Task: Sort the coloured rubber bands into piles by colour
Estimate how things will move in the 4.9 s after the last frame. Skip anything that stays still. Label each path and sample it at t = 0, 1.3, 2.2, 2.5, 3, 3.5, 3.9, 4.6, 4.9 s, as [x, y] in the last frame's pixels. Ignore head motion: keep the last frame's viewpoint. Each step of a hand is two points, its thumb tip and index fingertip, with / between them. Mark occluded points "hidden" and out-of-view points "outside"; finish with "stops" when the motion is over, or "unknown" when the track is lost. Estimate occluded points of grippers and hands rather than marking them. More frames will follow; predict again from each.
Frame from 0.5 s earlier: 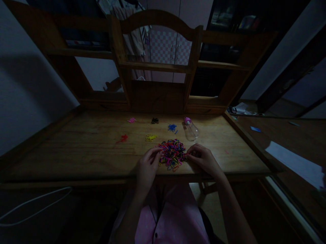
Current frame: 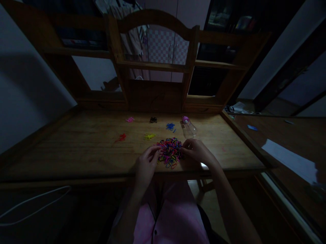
black rubber band: [182, 147] [182, 139] [158, 123] stops
red rubber band: [160, 148] [161, 148] [160, 149] [158, 146] [151, 129] [137, 122] [118, 136] hidden hidden
left hand: [160, 151]/[161, 149] [160, 151]/[162, 149] [160, 151]/[162, 149] [156, 149]/[157, 147] [153, 131]/[151, 129] [137, 125]/[137, 122] [119, 136]/[117, 133] [168, 163]/[169, 160] [175, 168]/[177, 167]
right hand: [182, 149]/[183, 150] [182, 136]/[182, 139] [168, 123]/[169, 126] [194, 140]/[191, 147] [198, 143]/[194, 149] [199, 143]/[194, 149] [198, 143]/[194, 149] [198, 143]/[195, 149] [189, 153]/[188, 153]

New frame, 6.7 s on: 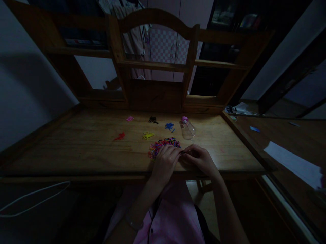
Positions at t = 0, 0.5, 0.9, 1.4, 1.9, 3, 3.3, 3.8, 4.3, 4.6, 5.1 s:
black rubber band: [181, 152] [181, 153] [182, 150] [181, 152] [145, 136] hidden hidden hidden hidden hidden hidden
yellow rubber band: [183, 152] [182, 153] [184, 151] [184, 151] [183, 151] [185, 151] [177, 142] [152, 128] hidden hidden hidden
left hand: [181, 156]/[184, 152] [178, 153]/[182, 150] [179, 152]/[182, 150] [180, 154]/[182, 153] [143, 140]/[142, 138] [133, 135]/[135, 133] [121, 149]/[123, 148] [119, 150]/[121, 148] [152, 161]/[150, 150] [156, 161]/[156, 153] [158, 159]/[159, 157]
right hand: [185, 155]/[185, 154] [184, 155]/[184, 153] [185, 155]/[182, 148] [186, 154]/[185, 153] [187, 152]/[186, 151] [187, 152]/[186, 150] [177, 142]/[176, 142] [155, 130]/[152, 129] [186, 144]/[184, 143] [189, 144]/[186, 144] [190, 145]/[186, 144]

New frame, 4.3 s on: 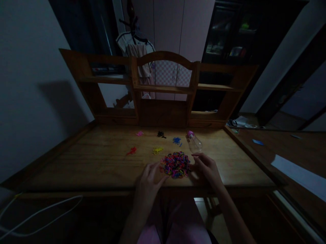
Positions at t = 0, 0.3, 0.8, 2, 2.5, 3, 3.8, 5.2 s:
pink rubber band: hidden hidden hidden hidden [173, 163] [166, 161] [165, 166] [139, 127]
left hand: [164, 175]/[162, 164] [168, 175]/[168, 167] [170, 173]/[170, 171] [173, 169]/[177, 167] [173, 168]/[177, 171] [164, 164]/[166, 165] [165, 170]/[167, 170] [137, 131]/[140, 127]

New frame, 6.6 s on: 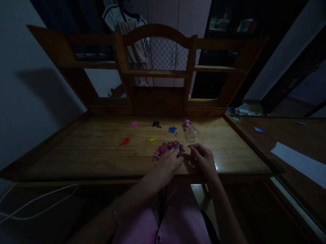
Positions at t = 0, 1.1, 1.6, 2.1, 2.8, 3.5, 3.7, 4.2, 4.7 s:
pink rubber band: hidden [181, 148] [156, 132] [131, 123] hidden hidden hidden hidden hidden
left hand: [182, 163]/[184, 165] [182, 152]/[180, 151] [156, 131]/[155, 132] [135, 122]/[133, 121] [152, 150]/[156, 146] [153, 152]/[155, 151] stops
right hand: [193, 148]/[190, 148] [193, 148]/[190, 148] [193, 148]/[190, 148] [193, 148]/[189, 148] [188, 155]/[186, 156] [187, 154]/[186, 153] [185, 158]/[184, 155] [184, 160]/[184, 157] [190, 152]/[192, 151]

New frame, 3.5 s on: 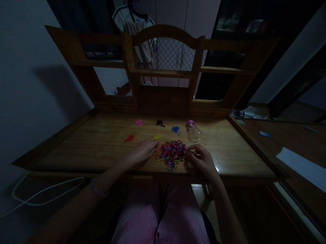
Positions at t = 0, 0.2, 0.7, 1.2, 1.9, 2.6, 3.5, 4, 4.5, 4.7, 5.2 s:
small bunch of pink rubber bands: hidden hidden hidden hidden hidden [148, 154] [167, 148] [166, 148] [168, 147] [157, 139] [133, 123]
left hand: [157, 149]/[159, 149] [158, 150]/[158, 151] [160, 150]/[159, 149] [159, 150]/[159, 148] [160, 146]/[162, 139] [149, 155]/[147, 152] [168, 149]/[168, 144] [163, 142]/[167, 142] [162, 145]/[168, 142] [152, 136]/[155, 132] [128, 111]/[134, 112]
right hand: [190, 153]/[189, 152] [188, 157]/[187, 154] [187, 159]/[187, 156] [193, 152]/[195, 151] [192, 152]/[193, 152] [187, 154]/[185, 153] [183, 144]/[182, 143] [170, 150]/[166, 145] [190, 139]/[187, 136] [198, 144]/[195, 142] [198, 150]/[195, 148]

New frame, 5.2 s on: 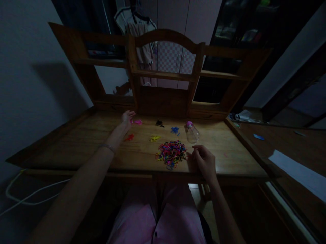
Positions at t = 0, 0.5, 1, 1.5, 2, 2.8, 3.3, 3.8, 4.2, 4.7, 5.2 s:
left hand: [128, 111]/[134, 111] [161, 130]/[163, 128] [157, 157]/[156, 152] [158, 156]/[155, 156] [156, 154]/[157, 155] [154, 153]/[154, 151] [155, 153]/[155, 151] [155, 153]/[156, 151] [158, 158]/[158, 154] [171, 180]/[176, 179] [169, 181]/[173, 180]
right hand: [196, 150]/[193, 148] [197, 150]/[194, 148] [195, 153]/[192, 151] [195, 153]/[192, 153] [191, 157]/[190, 160] [189, 151]/[185, 150] [190, 152]/[187, 151] [189, 151]/[187, 153] [196, 151]/[194, 152] [178, 186]/[172, 188] [177, 183]/[168, 186]

